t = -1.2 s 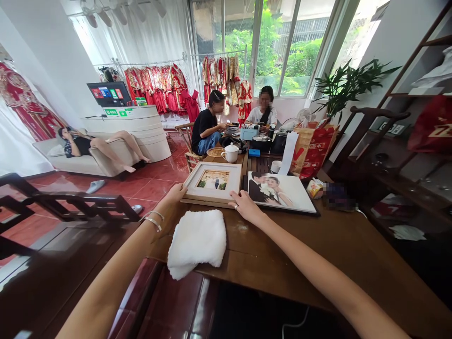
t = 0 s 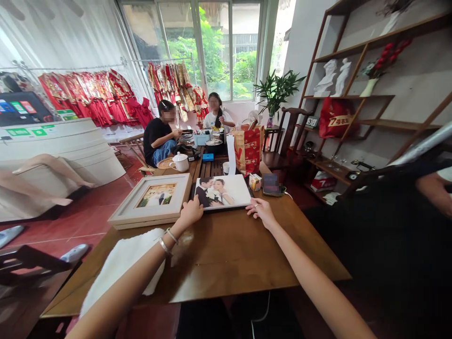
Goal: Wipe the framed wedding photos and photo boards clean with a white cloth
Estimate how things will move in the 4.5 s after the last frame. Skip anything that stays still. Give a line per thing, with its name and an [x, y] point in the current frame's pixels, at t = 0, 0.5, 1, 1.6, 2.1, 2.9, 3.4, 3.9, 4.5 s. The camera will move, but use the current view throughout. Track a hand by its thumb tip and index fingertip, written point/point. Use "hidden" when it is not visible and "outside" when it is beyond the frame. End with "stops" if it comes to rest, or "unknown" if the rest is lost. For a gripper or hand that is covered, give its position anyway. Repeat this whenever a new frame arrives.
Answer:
white wedding photo board of a couple: [222, 191] [223, 195] [230, 216] [231, 241] stops
left hand: [202, 205]/[198, 196] [206, 205]/[201, 204] [207, 231]/[200, 224] [204, 265]/[200, 254] [201, 264]/[198, 254] [196, 267]/[192, 252] stops
right hand: [250, 199]/[249, 200] [251, 198]/[254, 202] [267, 225]/[264, 218] [268, 250]/[268, 235] [263, 248]/[264, 236] [263, 232]/[266, 237] [256, 209]/[259, 205] [250, 220]/[245, 213] [250, 226]/[245, 217]

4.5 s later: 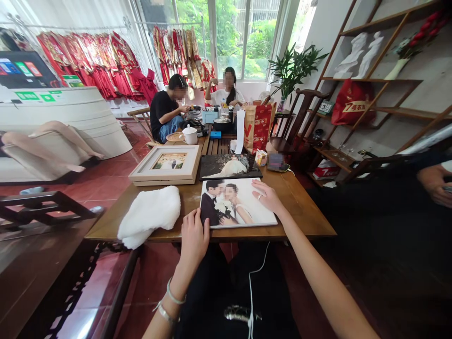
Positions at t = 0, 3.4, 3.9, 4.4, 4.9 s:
folded white cloth: [150, 213] [185, 195] [218, 195] [217, 185] [216, 205]
left hand: [207, 219]/[202, 209] [179, 193]/[175, 182] [218, 213]/[222, 194] [223, 198]/[233, 183] [224, 225]/[235, 203]

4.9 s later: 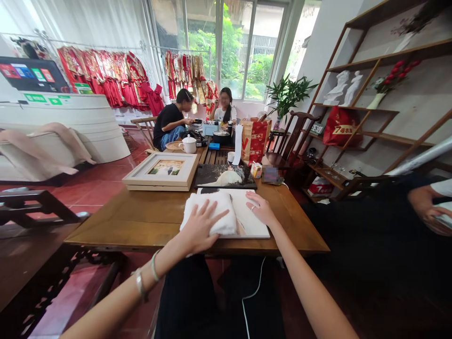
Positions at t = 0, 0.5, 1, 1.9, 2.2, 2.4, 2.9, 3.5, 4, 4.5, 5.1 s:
folded white cloth: [209, 213] [212, 189] [210, 226] [236, 215] [236, 213] [235, 198] [238, 221] [210, 191] [200, 213] [208, 202] [231, 213]
left hand: [216, 236]/[228, 212] [223, 200]/[228, 186] [214, 252]/[231, 225] [249, 242]/[256, 218] [250, 237]/[255, 214] [246, 215]/[252, 199] [256, 248]/[259, 221] [220, 204]/[224, 191] [205, 234]/[218, 215] [217, 217]/[224, 202] [240, 239]/[251, 217]
right hand: [246, 203]/[243, 196] [247, 202]/[244, 196] [247, 203]/[243, 196] [253, 201]/[247, 192] [254, 198]/[246, 192] [255, 195]/[249, 189] [251, 199]/[247, 191] [245, 202]/[244, 194] [245, 201]/[243, 193] [248, 199]/[241, 193] [251, 201]/[244, 192]

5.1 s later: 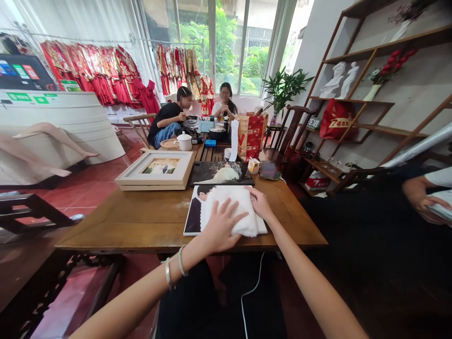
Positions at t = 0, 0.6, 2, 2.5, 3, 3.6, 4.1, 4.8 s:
folded white cloth: [229, 211] [226, 193] [197, 223] [206, 191] [207, 217] [220, 188] [227, 223] [230, 194]
left hand: [239, 236]/[249, 214] [238, 206]/[241, 192] [199, 247]/[218, 223] [217, 205]/[221, 188] [211, 242]/[228, 218] [231, 203]/[236, 187] [240, 247]/[248, 218] [241, 210]/[246, 193]

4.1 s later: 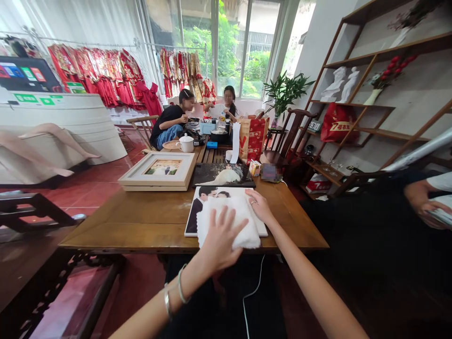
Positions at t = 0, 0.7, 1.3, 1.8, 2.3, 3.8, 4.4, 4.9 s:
folded white cloth: [228, 224] [231, 195] [231, 212] [231, 190] [229, 230] [229, 210] [222, 204] [214, 208]
left hand: [241, 249]/[249, 220] [242, 212]/[247, 195] [248, 234]/[249, 209] [237, 204]/[246, 191] [245, 261]/[253, 229] [241, 231]/[248, 208] [230, 222]/[239, 206] [223, 226]/[230, 208]

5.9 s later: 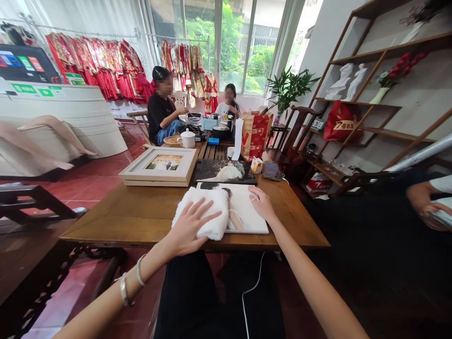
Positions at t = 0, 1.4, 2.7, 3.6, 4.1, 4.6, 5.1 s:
folded white cloth: [202, 212] [201, 212] [204, 200] [208, 189] [211, 206] [218, 197] [225, 208]
left hand: [206, 236]/[223, 214] [206, 236]/[220, 212] [211, 218]/[221, 198] [219, 201]/[224, 186] [219, 227]/[230, 207] [228, 214]/[236, 197] [235, 232]/[244, 210]

